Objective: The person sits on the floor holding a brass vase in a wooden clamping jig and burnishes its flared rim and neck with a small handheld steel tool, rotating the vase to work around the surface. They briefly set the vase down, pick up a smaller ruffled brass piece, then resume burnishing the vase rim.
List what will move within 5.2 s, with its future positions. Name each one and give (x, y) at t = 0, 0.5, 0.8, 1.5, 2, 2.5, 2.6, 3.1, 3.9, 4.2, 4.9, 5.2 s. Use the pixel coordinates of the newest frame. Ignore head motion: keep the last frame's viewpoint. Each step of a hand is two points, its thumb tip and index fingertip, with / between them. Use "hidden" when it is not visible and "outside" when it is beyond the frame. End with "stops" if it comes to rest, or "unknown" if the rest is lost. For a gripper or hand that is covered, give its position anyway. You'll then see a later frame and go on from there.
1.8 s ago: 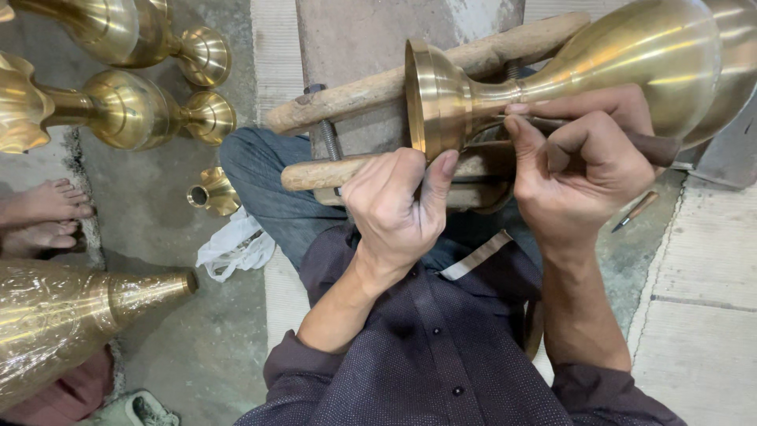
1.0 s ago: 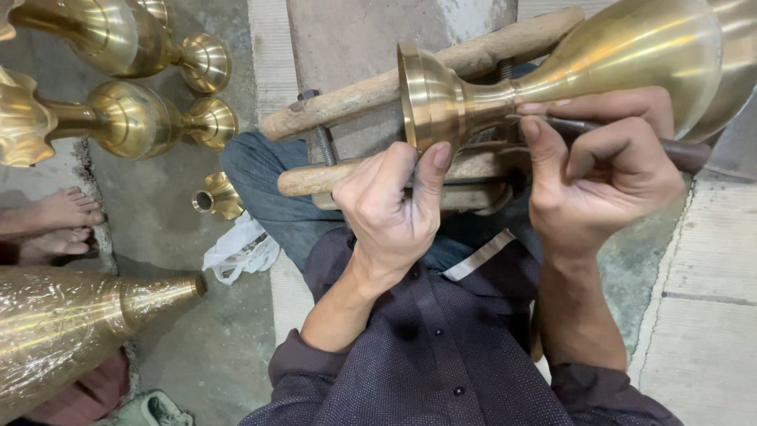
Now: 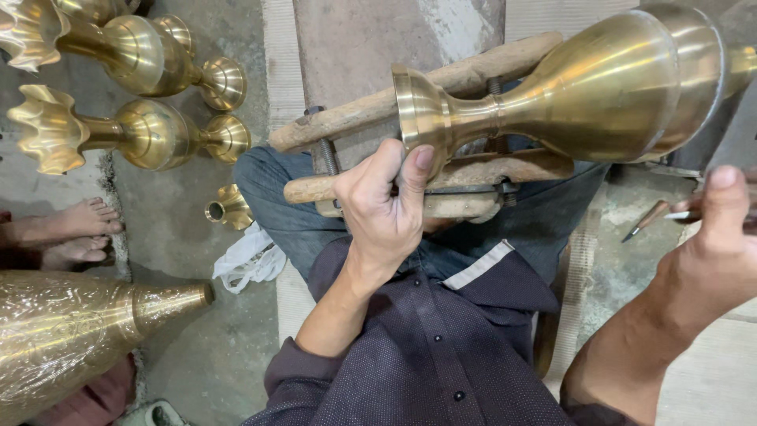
plain brass vase body: (568, 97) (572, 94) (575, 101) (431, 120) (421, 126) (413, 138) (412, 138) (419, 140) (435, 133) (434, 120) (453, 119) (450, 119)
steel burnishing tool with dark handle: (716, 215) (737, 144) outside (616, 118) (672, 143) (568, 151) (568, 149) (575, 144) hidden hidden hidden hidden
wooden clamping jig: (408, 142) (408, 142) (408, 142) (408, 142) (408, 142) (408, 142) (408, 142) (440, 160) (432, 167) (418, 158) stops
left hand: (427, 144)/(400, 178) (432, 143)/(413, 169) (409, 145)/(397, 173) (275, 143)/(282, 164) (383, 173)/(370, 128) (392, 156)/(372, 94) (391, 150)/(373, 94) (406, 140)/(378, 94) (400, 161)/(386, 107) (485, 198)/(437, 162) (451, 210)/(432, 174) (422, 175)/(406, 127)
right hand: (716, 176)/(723, 174) (733, 90)/(747, 67) (752, 74)/(745, 63) (587, 91)/(579, 77) (670, 98)/(668, 80) (569, 125)/(569, 118) (545, 130)/(551, 120) (539, 118)/(557, 115) (526, 118)/(560, 92) (537, 107)/(555, 89) (527, 115)/(559, 123) (526, 117)/(562, 111)

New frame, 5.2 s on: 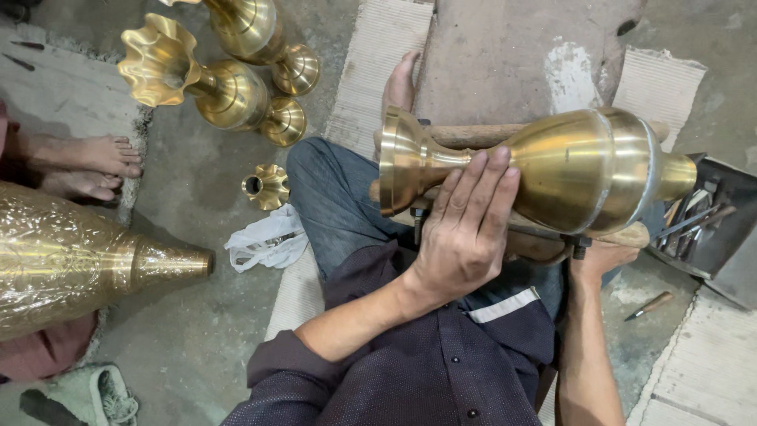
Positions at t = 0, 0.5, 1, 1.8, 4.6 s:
plain brass vase body: (546, 169) (548, 171) (547, 170) (392, 186) (377, 285)
wooden clamping jig: (515, 199) (518, 198) (519, 199) (561, 189) (500, 182)
left hand: (494, 211)/(510, 165) (506, 154)/(524, 111) (490, 159)/(517, 123) (400, 232)/(357, 162) unknown
right hand: (584, 185)/(616, 189) (578, 184)/(614, 186) (591, 181)/(641, 182) (601, 211)/(713, 203) (391, 345)/(382, 284)

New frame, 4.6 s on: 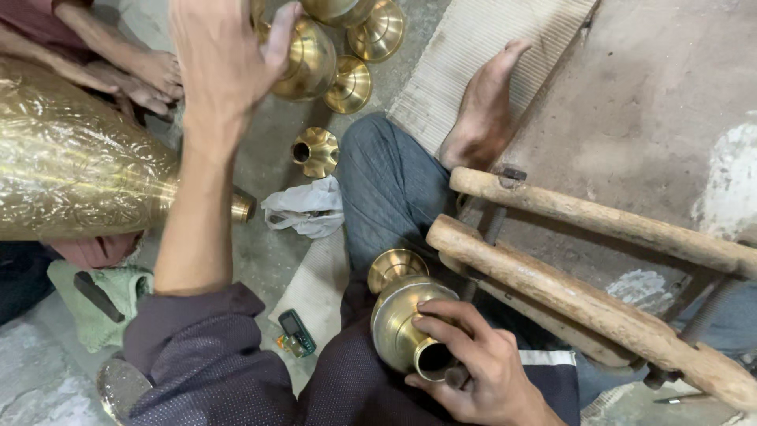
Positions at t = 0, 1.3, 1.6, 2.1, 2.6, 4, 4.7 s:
plain brass vase body: (412, 317) (395, 349) (383, 337) (390, 278) (381, 293) stops
steel burnishing tool with dark handle: hidden (487, 339) (510, 345) hidden hidden hidden hidden
ruffled brass vase top: (315, 151) (418, 298) (443, 316) (463, 330) (507, 316) (514, 316) (506, 311)
right hand: (411, 382)/(419, 321) (434, 375)/(447, 281) (470, 416)/(469, 277) (455, 395)/(460, 290) (459, 362)/(480, 288) (493, 342)/(521, 283) (488, 336)/(518, 277)

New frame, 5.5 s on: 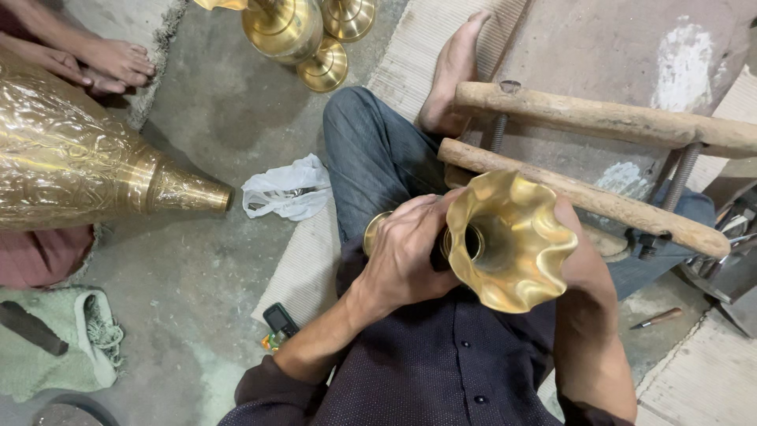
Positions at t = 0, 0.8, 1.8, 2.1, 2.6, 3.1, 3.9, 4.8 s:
plain brass vase body: (381, 231) (380, 231) (432, 238) (435, 237) (433, 225) (416, 242) (419, 234) (413, 229)
ruffled brass vase top: (505, 240) (498, 247) (496, 208) (503, 219) (493, 189) (454, 154) (443, 149) (441, 139)
left hand: (474, 264)/(465, 199) (467, 263)/(462, 209) (466, 252)/(445, 204) (465, 257)/(450, 187) (462, 232)/(442, 202) (438, 214)/(426, 159) (440, 211)/(408, 140) (445, 206)/(405, 130)
right hand: (509, 259)/(502, 194) (497, 254)/(507, 215) (459, 255)/(480, 199) (474, 255)/(492, 196) (458, 226)/(480, 178) (425, 204)/(449, 153) (431, 199)/(445, 152) (421, 203)/(439, 146)

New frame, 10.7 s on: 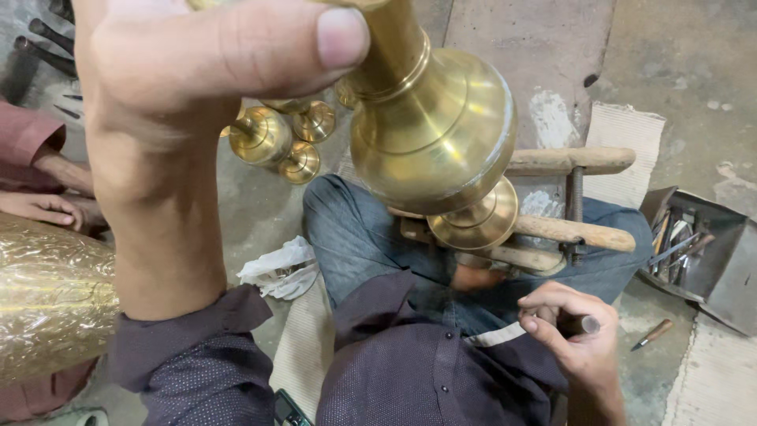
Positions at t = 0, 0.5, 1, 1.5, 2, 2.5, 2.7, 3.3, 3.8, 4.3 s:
plain brass vase body: hidden (475, 246) (482, 147) (534, 109) (573, 140) (567, 180) (561, 184) (550, 183) (573, 185) (574, 188)
steel burnishing tool with dark handle: (568, 322) (561, 270) (552, 200) hidden hidden hidden hidden (523, 255) (519, 218) (499, 163)
ruffled brass vase top: hidden (739, 62) (332, 51) (581, 54) (732, 56) (724, 165) (718, 181) (698, 180) (681, 186) (667, 184)
right hand: (523, 318)/(525, 302) (480, 234)/(502, 201) (480, 189)/(502, 174) (453, 207)/(475, 160) (491, 184)/(493, 162) (491, 191)/(485, 179) (486, 190)/(478, 196) (519, 232)/(477, 226) (483, 211)/(522, 172) (470, 163)/(537, 129)

